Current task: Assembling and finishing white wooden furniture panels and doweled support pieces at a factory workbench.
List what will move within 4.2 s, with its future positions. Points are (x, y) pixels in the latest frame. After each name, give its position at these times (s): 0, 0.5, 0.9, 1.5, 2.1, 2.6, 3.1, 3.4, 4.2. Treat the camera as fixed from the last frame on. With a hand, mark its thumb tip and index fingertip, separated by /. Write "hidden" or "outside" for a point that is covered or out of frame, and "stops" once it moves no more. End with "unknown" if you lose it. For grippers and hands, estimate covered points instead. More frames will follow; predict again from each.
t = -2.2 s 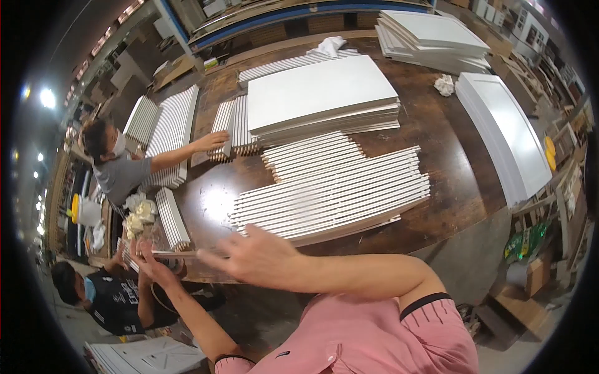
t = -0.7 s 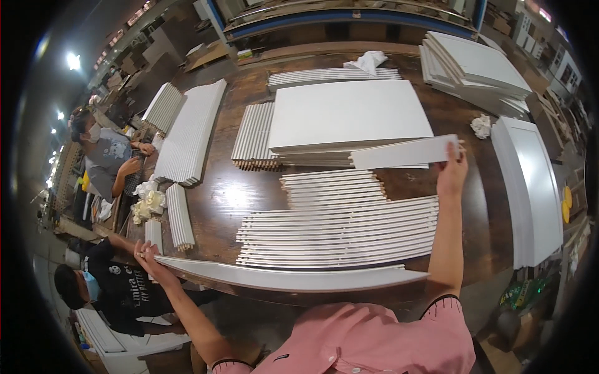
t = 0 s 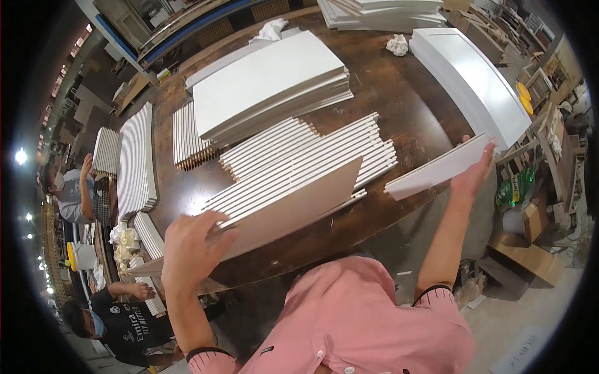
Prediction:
large white door panel with partial frame: (271, 221) (281, 218) (281, 216) (281, 213) (279, 215) (282, 216) (280, 215) (282, 214) (288, 207)
short white doweled rail: (438, 168) (419, 169) (416, 166) (409, 168) (405, 169) (405, 171) (438, 173) (411, 147) (380, 170)
left hand: (231, 226)/(219, 219) (270, 224)/(248, 220) (271, 226)/(248, 221) (265, 225)/(247, 219) (269, 223)/(251, 218) (269, 226)/(249, 222) (269, 222)/(249, 218) (269, 219)/(249, 214) (268, 221)/(247, 219)
right hand: (490, 143)/(482, 135) (465, 149)/(454, 143) (469, 143)/(458, 132) (438, 151)/(457, 151) (349, 208)/(348, 195) (398, 164)/(419, 153) (462, 143)/(447, 136) (433, 125)/(419, 123) (373, 173)/(373, 148)

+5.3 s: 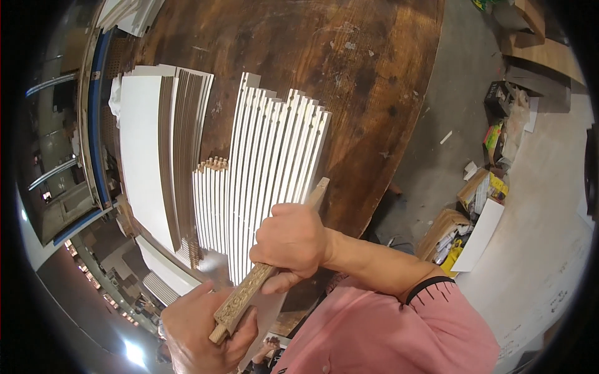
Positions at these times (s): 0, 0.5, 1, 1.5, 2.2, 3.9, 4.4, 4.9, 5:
large white door panel with partial frame: (262, 313) (255, 286) (279, 301) (298, 302) (304, 304) (269, 344) (272, 316) (269, 330) (264, 331)
short white doweled rail: (267, 266) (249, 203) (281, 239) (366, 252) (369, 240) hidden (303, 303) (292, 353) (292, 360)
left hand: (254, 305)/(233, 290) (201, 237)/(194, 227) (259, 289)/(245, 284) (354, 334)/(340, 324) (342, 332)/(323, 327) (240, 353)/(240, 350) (232, 354)/(237, 347) (230, 349)/(227, 359) (229, 349)/(227, 355)
right hand: (258, 287)/(262, 254) (323, 181)/(321, 169) (338, 201)/(330, 189) (362, 190)/(347, 190) (365, 183)/(350, 179) unknown

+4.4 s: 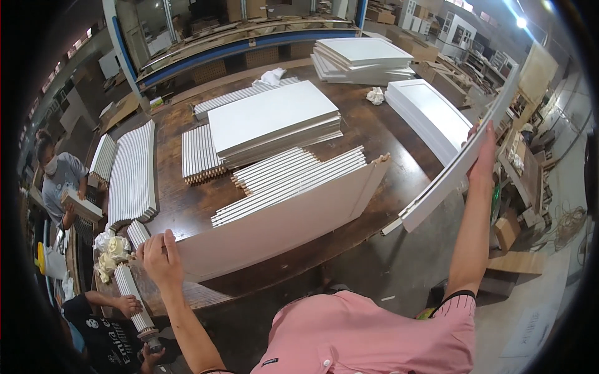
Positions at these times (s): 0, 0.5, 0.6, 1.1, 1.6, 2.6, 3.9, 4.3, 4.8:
large white door panel with partial frame: (276, 229) (243, 246) (238, 244) (222, 253) (210, 257) (217, 253) (300, 215) (300, 215) (303, 210)
short white doweled rail: (369, 187) (355, 198) (351, 203) (343, 222) (323, 230) hidden (369, 184) (369, 185) (376, 182)
long white grooved rail: (468, 154) (450, 71) (303, 74) (200, 200) (196, 206) (215, 210) (292, 185) (288, 186) (294, 179)
left hand: (165, 232)/(166, 239) (146, 236)/(115, 241) (146, 234)/(120, 240) (115, 262)/(127, 234) (110, 255)/(124, 227) (122, 235)/(123, 226) (307, 189)/(285, 181) stops
right hand: (491, 119)/(478, 118) (461, 103)/(467, 74) (398, 132)/(400, 82) (241, 202)/(197, 175) (241, 205)/(192, 189) (279, 198)/(256, 174) (360, 177)/(370, 162) (362, 175)/(372, 161) (378, 178)/(382, 162)

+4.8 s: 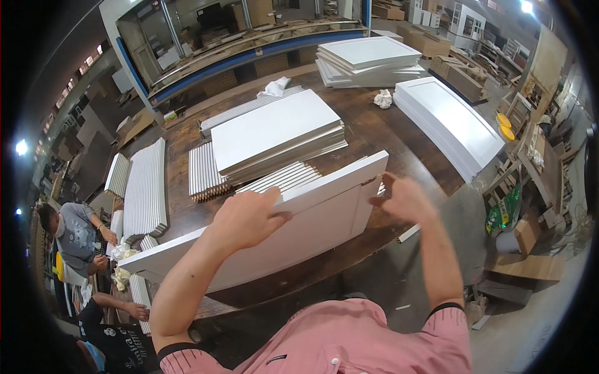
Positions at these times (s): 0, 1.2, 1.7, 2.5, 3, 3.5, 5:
large white door panel with partial frame: (285, 238) (275, 235) (245, 256) (219, 263) (227, 266) (240, 262) (254, 256)
short white doweled rail: (365, 208) (356, 207) (347, 221) (321, 235) (323, 233) (322, 230) (351, 211)
long white grooved rail: (276, 208) (266, 213) (233, 221) (210, 230) (220, 240) (230, 237) (250, 243)
left hand: (289, 216)/(268, 205) (244, 245)/(226, 225) (256, 227)/(238, 218) (140, 214)/(130, 205) (190, 270)/(180, 259) (266, 242)/(254, 234) (179, 277)/(159, 267)
right hand: (373, 198)/(379, 179) (307, 144)/(325, 110) (299, 157)/(301, 143) (253, 177)/(264, 161) (284, 224)/(287, 212) (274, 228)/(274, 207) (397, 179)/(383, 173)

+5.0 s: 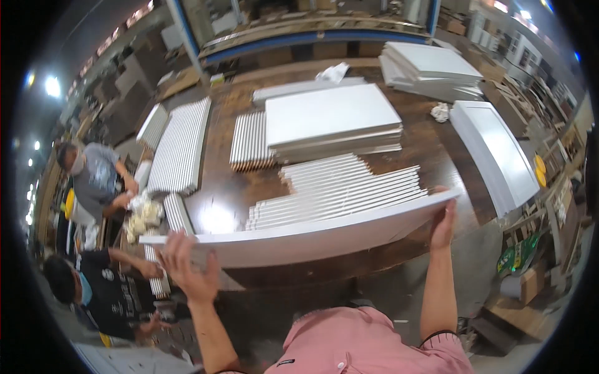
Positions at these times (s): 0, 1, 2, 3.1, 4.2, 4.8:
large white door panel with partial frame: (304, 246) (326, 301) (338, 293) (346, 246) (350, 234) (318, 248)
short white doweled rail: (416, 223) (420, 266) (420, 260) (441, 220) (436, 209) (433, 206)
long white grooved rail: (304, 231) (343, 351) (362, 335) (347, 212) (345, 203) (311, 216)
left hand: (212, 251)/(190, 236) (273, 363)/(282, 348) (305, 351)/(313, 340) (328, 238)/(324, 204) (353, 223)/(333, 199) (367, 221)/(337, 201)
right hand: (453, 200)/(440, 190) (413, 302)/(395, 298) (398, 308)/(400, 305) (343, 261)/(370, 229) (407, 126)/(417, 108) (408, 143)/(404, 130)

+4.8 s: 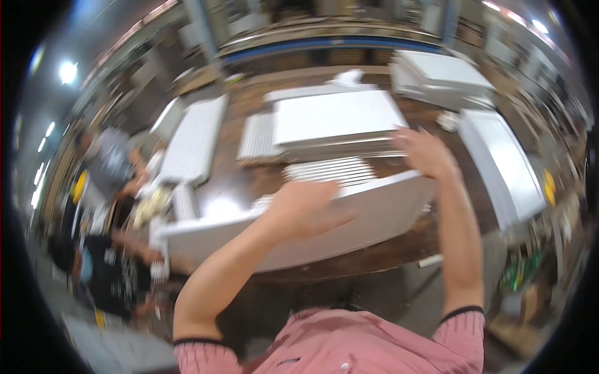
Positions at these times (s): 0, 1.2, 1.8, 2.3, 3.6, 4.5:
large white door panel with partial frame: (304, 238) (297, 231) (312, 284) (331, 289) (335, 286) (332, 282)
short white doweled rail: (418, 206) (415, 205) (430, 247) (425, 257) (421, 266) (417, 266)
long white grooved rail: (299, 208) (298, 199) (316, 303) (341, 340) (343, 331) (339, 331)
left hand: (352, 215)/(326, 196) (207, 191)/(192, 168) (238, 321)/(240, 303) (286, 341)/(289, 325) (240, 322)/(247, 321) (237, 307)/(244, 305)
right hand: (400, 146)/(398, 134) (411, 125)/(413, 120) (499, 208)/(495, 195) (470, 290)/(457, 283) (445, 293)/(437, 294) (429, 273)/(427, 277)

